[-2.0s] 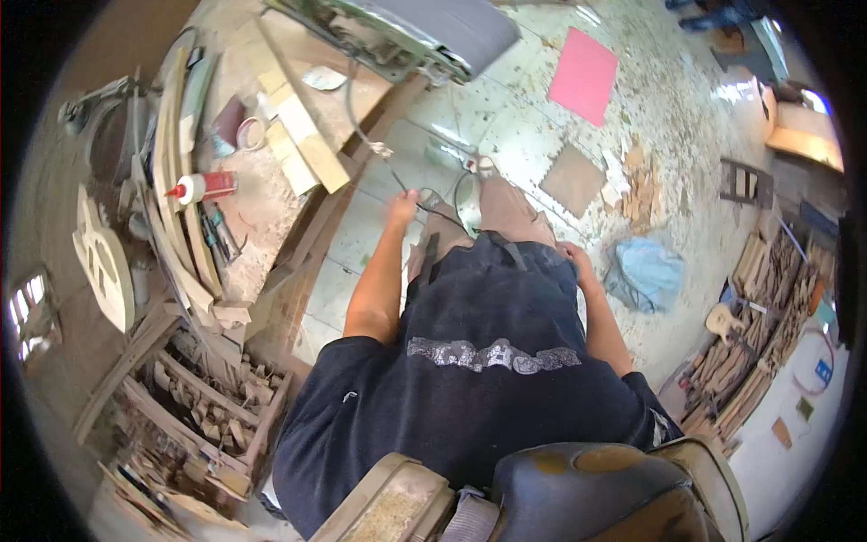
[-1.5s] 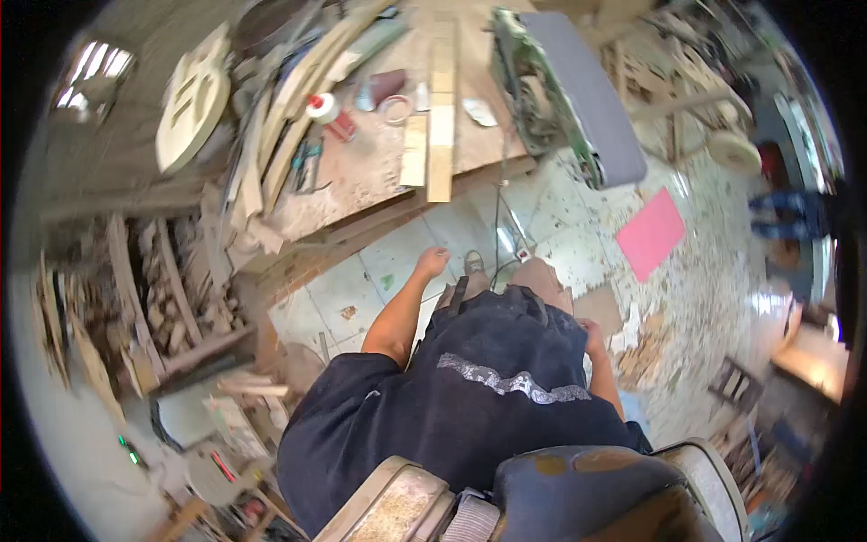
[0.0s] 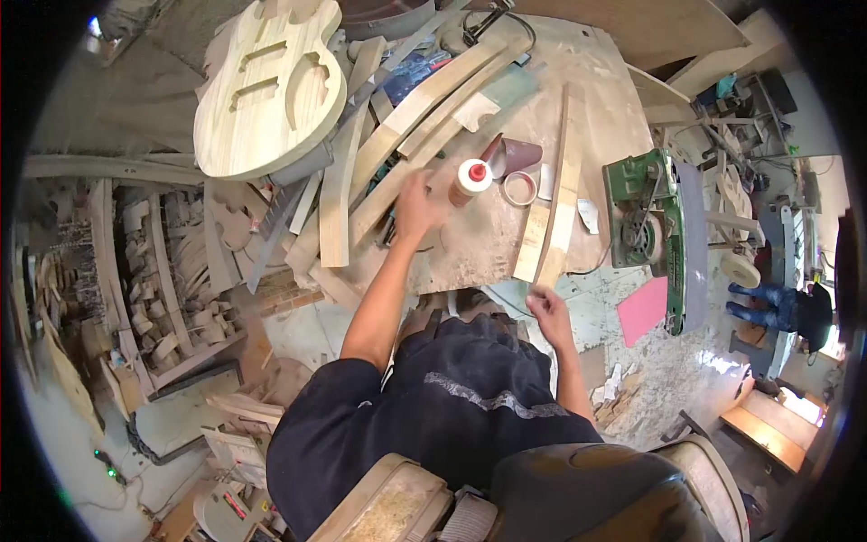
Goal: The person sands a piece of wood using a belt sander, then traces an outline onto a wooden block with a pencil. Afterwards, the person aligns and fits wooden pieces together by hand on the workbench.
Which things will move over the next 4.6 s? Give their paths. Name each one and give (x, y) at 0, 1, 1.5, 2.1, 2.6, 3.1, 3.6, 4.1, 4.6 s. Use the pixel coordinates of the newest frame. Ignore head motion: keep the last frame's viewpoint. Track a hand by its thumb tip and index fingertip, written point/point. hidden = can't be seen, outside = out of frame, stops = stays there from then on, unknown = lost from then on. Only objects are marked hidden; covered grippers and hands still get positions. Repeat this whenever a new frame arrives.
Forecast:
glue bottle with red cap: (470, 182) (510, 197) (536, 82) (493, 66) stops
teal C-clamps: (406, 225) (402, 185) stops
long flat wooden neck blank: (386, 194) (440, 207) (426, 244) (426, 278) (420, 287) (434, 240) (434, 221) stops
thin wooden strip: (458, 106) (458, 106) (458, 106) (458, 106) (438, 207) (483, 234) (487, 239) (496, 233) (498, 222)
left hand: (443, 197)/(429, 171) (422, 270)/(403, 255) (417, 314)/(397, 302) (413, 357)/(394, 350) (402, 362)/(383, 349) (421, 304)/(402, 292) (405, 262)/(390, 251) (392, 225)/(388, 212) (394, 228)/(398, 215)
right hand: (527, 300)/(532, 291) (510, 199)/(526, 175) (530, 75)/(551, 67) (500, 76)/(519, 63) (474, 181)/(456, 173) (540, 209)/(529, 191) (529, 220)/(517, 204) (530, 223)/(517, 208) (530, 213)/(512, 198)

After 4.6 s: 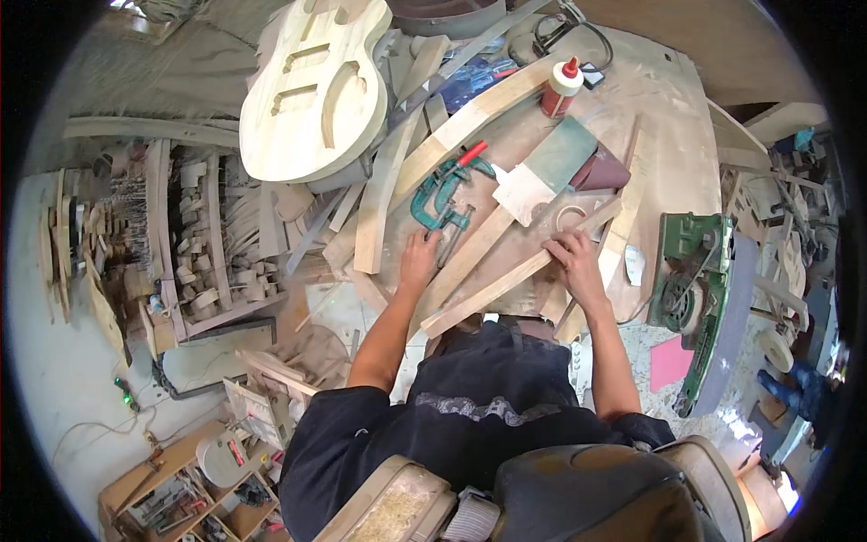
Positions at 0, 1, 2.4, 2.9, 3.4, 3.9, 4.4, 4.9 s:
thin wooden strip: (526, 268) (518, 230) (509, 199) stops
dark pencil: hidden hidden hidden (350, 299) (375, 309) (509, 304) (551, 301) (532, 322)
white headstock template: hidden hidden hidden hidden (438, 174) (551, 365) (599, 365) (582, 326)
long jointed wooden neck blank: (459, 125) (459, 125) (472, 129) (440, 185) stops
left hand: (430, 243)/(436, 232) (438, 244)/(434, 239) (370, 232)/(365, 237) (352, 311)/(352, 313) (379, 313)/(388, 319) (521, 318)/(507, 309) (562, 325)/(543, 304) (545, 332)/(537, 317)
right hand: (565, 261)/(549, 243) (546, 225)/(531, 207) (435, 162)/(426, 156) (380, 154)/(376, 137) (479, 185)/(475, 177) (574, 356)/(575, 349) (612, 356)/(620, 342) (598, 330)/(607, 318)

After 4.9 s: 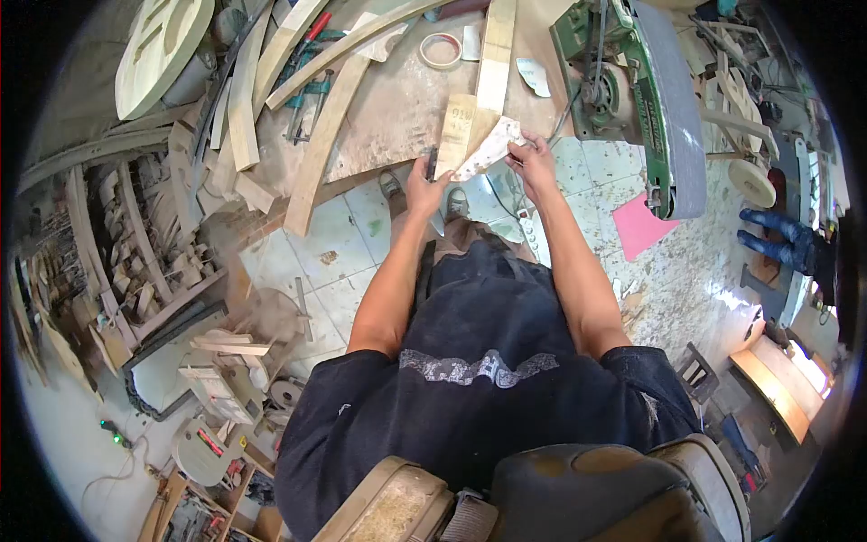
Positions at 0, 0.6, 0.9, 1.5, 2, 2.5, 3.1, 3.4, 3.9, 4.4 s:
white headstock template: (490, 148) (475, 141) stops
left hand: (451, 170)/(436, 158) (436, 167)/(442, 161) (434, 168)/(442, 163) (450, 181)/(438, 162) stops
right hand: (510, 144)/(519, 133) (497, 133)/(503, 126) stops

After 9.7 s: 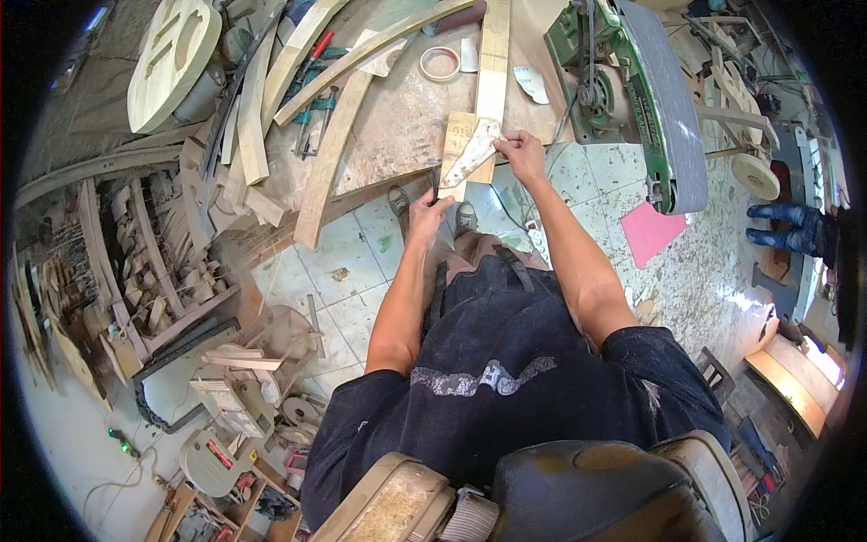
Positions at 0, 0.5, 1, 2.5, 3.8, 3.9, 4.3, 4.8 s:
dark pencil: (435, 184) (436, 184) (437, 184) (431, 197) (393, 170) (391, 171) (379, 181) (377, 162)
white headstock template: (474, 152) (475, 151) (475, 151) (527, 217) (526, 201) (526, 201) (515, 189) (444, 164)
short wooden block: (458, 156) (458, 155) (458, 155) (456, 154) (418, 134) stops
left hand: (452, 198)/(449, 187) (452, 198)/(450, 186) (452, 198)/(451, 188) (450, 197)/(448, 192) (411, 179)/(403, 175) (404, 180)/(400, 180) (380, 186)/(387, 188) (379, 180)/(376, 168)
right hand: (496, 142)/(501, 142) (496, 143)/(502, 142) (496, 142)/(501, 141) (547, 199)/(541, 196) (555, 193)/(549, 190) (554, 192)/(548, 188) (545, 176)/(539, 172) (471, 140)/(468, 139)

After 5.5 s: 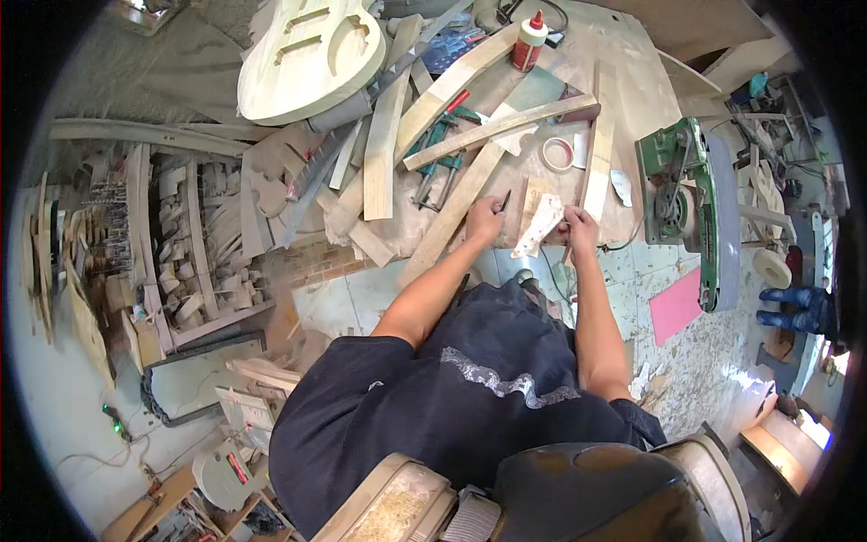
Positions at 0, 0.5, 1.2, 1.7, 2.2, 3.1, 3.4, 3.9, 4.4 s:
long jointed wooden neck blank: (436, 98) (436, 98) (441, 93) (449, 93) (467, 76) (441, 95) stops
pale wooden neck blank: (383, 135) (383, 135) (383, 135) (383, 135) (383, 135) (378, 120) (370, 117) (396, 113) (376, 126)
long wooden neck blank with pale band: (600, 152) (600, 152) (600, 152) (600, 152) (600, 152) (600, 152) (600, 152) (596, 177) (596, 174)
left hand: (502, 214)/(498, 200) (495, 212)/(491, 198) (431, 127)/(419, 106) (431, 120)/(417, 102) (472, 88)/(452, 68) (376, 188)/(351, 165) (355, 183)/(335, 163) (405, 153)/(388, 135) (452, 188)/(443, 173)
right hand: (566, 209)/(563, 208) (561, 203)/(558, 201) (580, 212)/(576, 214) (573, 224)/(570, 227) (577, 227)/(574, 230) (559, 197)/(556, 201) (581, 218)/(578, 221) (578, 244)/(599, 241) (564, 251)/(592, 243)

